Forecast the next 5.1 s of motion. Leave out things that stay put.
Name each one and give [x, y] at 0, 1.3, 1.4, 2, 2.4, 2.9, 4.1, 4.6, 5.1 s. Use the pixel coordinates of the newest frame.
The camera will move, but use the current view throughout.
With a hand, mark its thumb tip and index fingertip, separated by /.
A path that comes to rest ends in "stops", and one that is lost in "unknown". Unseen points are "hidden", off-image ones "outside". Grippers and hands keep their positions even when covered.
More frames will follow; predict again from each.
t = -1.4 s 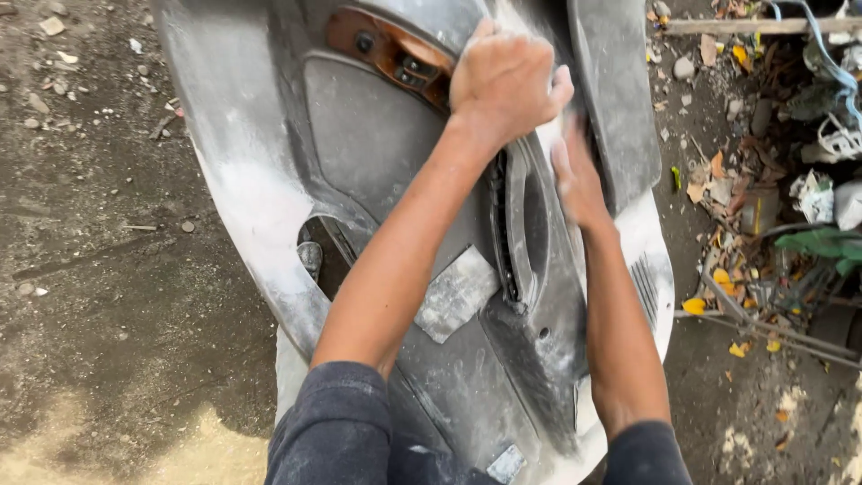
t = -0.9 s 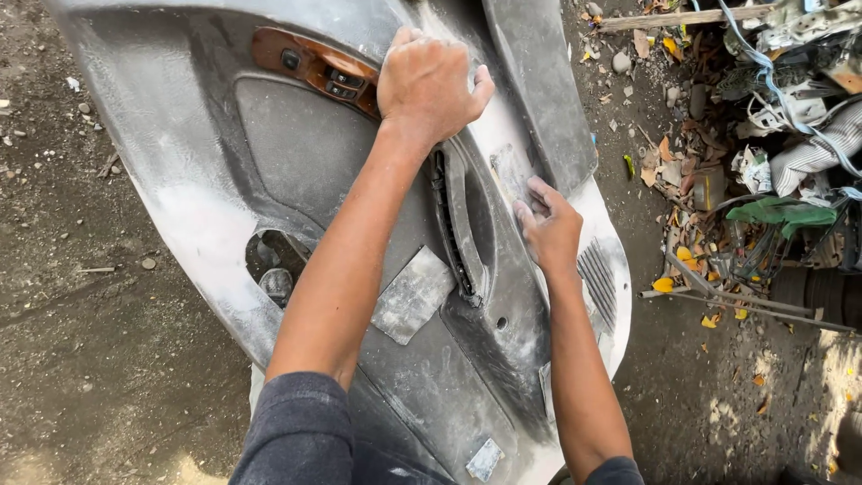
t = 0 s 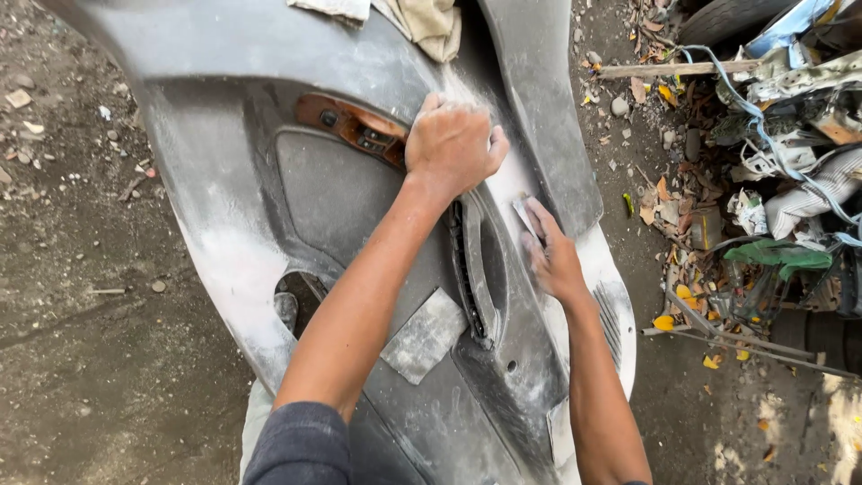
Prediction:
dusty folded sandpaper piece: [528, 217] [514, 161] [528, 207] [507, 168] [509, 174] [526, 215] [515, 215] [515, 207] [510, 185]
left hand: [496, 128]/[469, 134] [496, 124]/[466, 134] [491, 125]/[460, 142] [487, 128]/[459, 137] [488, 128]/[456, 137] [487, 127]/[457, 137] [476, 118]/[449, 126] [481, 118]/[451, 128] [490, 128]/[466, 140]
right hand: [523, 236]/[529, 200] [501, 191]/[524, 156] [513, 232]/[527, 191] [487, 176]/[514, 146] [493, 188]/[516, 159] [511, 237]/[525, 200] [508, 231]/[511, 202] [507, 219]/[512, 192] [497, 202]/[503, 169]

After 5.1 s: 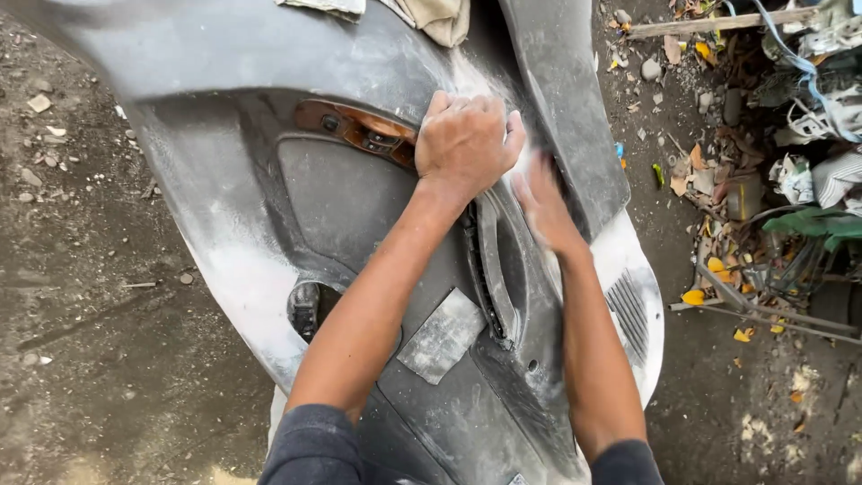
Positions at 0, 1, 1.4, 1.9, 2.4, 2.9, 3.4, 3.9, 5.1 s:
dusty folded sandpaper piece: [532, 168] [541, 175] [541, 169] [543, 210] [539, 226] [527, 209] [519, 169] [509, 147] [523, 160]
right hand: [518, 187]/[524, 151] [537, 200]/[538, 165] [526, 198]/[541, 159] [544, 242]/[535, 200] [539, 253]/[531, 210] [552, 249]/[523, 204] [520, 192]/[508, 156] [512, 180]/[500, 144] [520, 173]/[510, 160]

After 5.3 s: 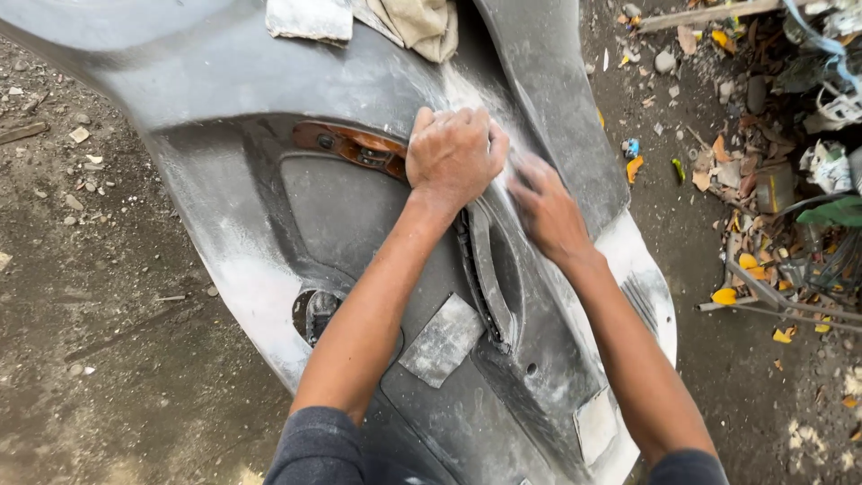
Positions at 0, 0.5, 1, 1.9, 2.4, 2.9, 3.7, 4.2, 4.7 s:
dusty folded sandpaper piece: [519, 162] [512, 195] [500, 146] [597, 202] [481, 136] [503, 187] [488, 169] [500, 181] [503, 201]
left hand: [493, 123]/[477, 135] [491, 126]/[475, 141] [493, 124]/[474, 132] [614, 210]/[629, 169] [465, 145]/[479, 168] [471, 163]/[493, 205] [466, 133]/[487, 187] [483, 162]/[493, 188] [477, 190]/[497, 212]
right hand: [521, 195]/[510, 178] [518, 216]/[514, 198] [507, 165]/[493, 137] [565, 244]/[567, 229] [579, 339]/[584, 342] [576, 322]/[581, 333] [575, 300]/[572, 317] stops

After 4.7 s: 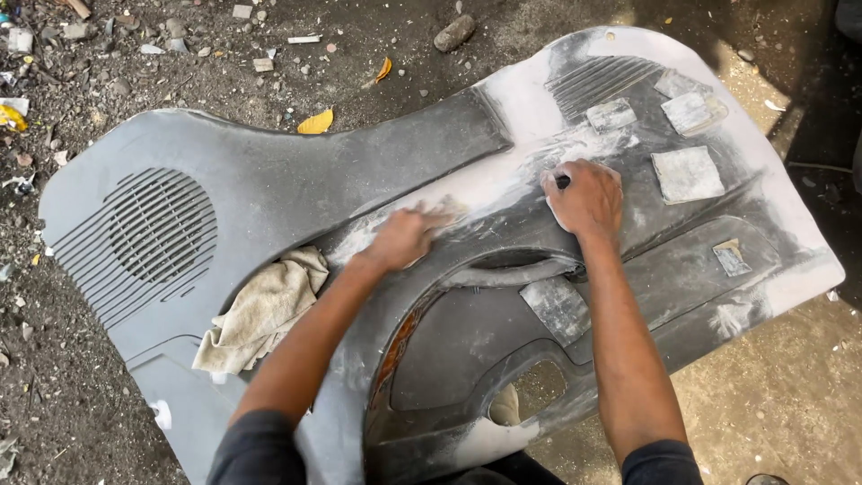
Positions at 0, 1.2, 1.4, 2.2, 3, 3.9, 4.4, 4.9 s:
dusty folded sandpaper piece: [443, 212] [396, 233] [458, 213] [417, 230] [471, 206] [440, 192] [500, 175] [487, 177]
left hand: [431, 233]/[451, 218] [376, 255]/[405, 229] [437, 228]/[465, 215] [408, 238]/[427, 223] [464, 223]/[479, 209] [432, 206]/[450, 184] [495, 187]/[512, 165] [482, 188]/[487, 184]
right hand: [545, 178]/[557, 177] [551, 191]/[563, 191] [549, 194]/[561, 199] [541, 181]/[551, 185] [539, 184]/[547, 182] [536, 183]/[548, 181] [594, 193]/[607, 185] [564, 162]/[567, 167]

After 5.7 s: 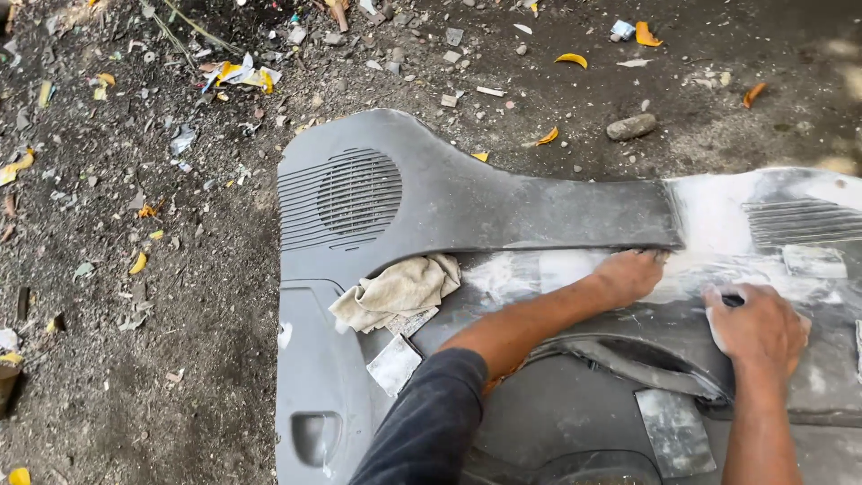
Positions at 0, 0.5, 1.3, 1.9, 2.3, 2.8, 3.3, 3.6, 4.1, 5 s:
dusty folded sandpaper piece: [656, 256] [648, 252] [657, 248] [605, 261] [683, 259] [664, 263] [687, 263] [495, 279] [479, 276] [471, 270]
left hand: [641, 278]/[634, 274] [635, 269]/[630, 268] [653, 257]/[664, 244] [585, 264]/[616, 267] [652, 261]/[683, 271] [637, 269]/[674, 272] [657, 263]/[704, 272] [483, 291]/[507, 277] [463, 301]/[480, 270] [459, 294]/[467, 264]
right hand: [708, 294]/[722, 296] [729, 286]/[744, 288] [728, 277]/[746, 281] [716, 272]/[737, 279] [719, 270]/[739, 276] [728, 266]/[745, 272] [730, 266]/[748, 274] [691, 270]/[760, 260] [515, 285]/[545, 251] [633, 294]/[686, 286]

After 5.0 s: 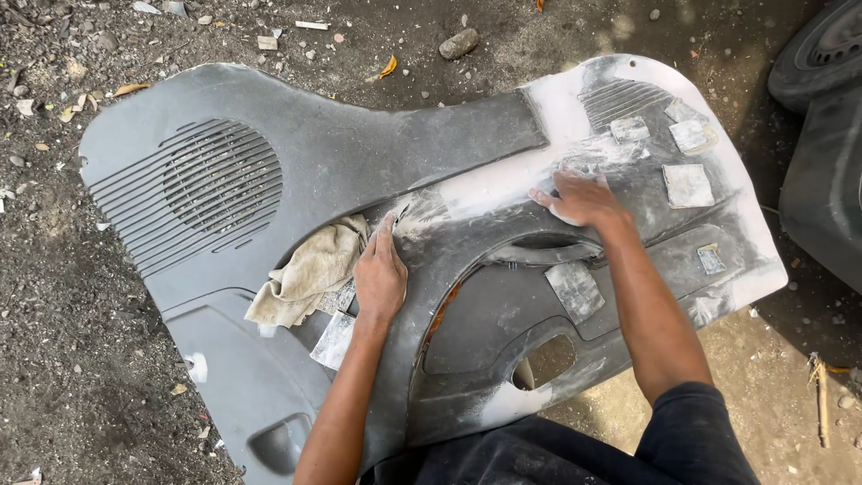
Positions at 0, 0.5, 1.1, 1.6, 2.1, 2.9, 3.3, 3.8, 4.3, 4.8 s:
dusty folded sandpaper piece: [393, 218] [393, 218] [392, 225] [450, 280] [608, 179] [643, 138] [665, 132] [664, 136] [645, 126] [655, 124]
left hand: [389, 246]/[386, 214] [383, 241]/[380, 212] [379, 246]/[370, 220] [452, 292]/[455, 294] [599, 178]/[591, 171] [629, 138]/[615, 141] [637, 133]/[624, 119] [643, 127]/[632, 127] [629, 127]/[623, 135] [630, 122]/[631, 132]
right hand: [531, 191]/[555, 174] [417, 253]/[427, 220] [564, 168]/[557, 148] [558, 130]/[570, 104] [616, 176]/[600, 166] [656, 157]/[640, 121] [649, 111]/[630, 131] [641, 121]/[653, 126] [648, 139]/[635, 109] [646, 126]/[633, 117]

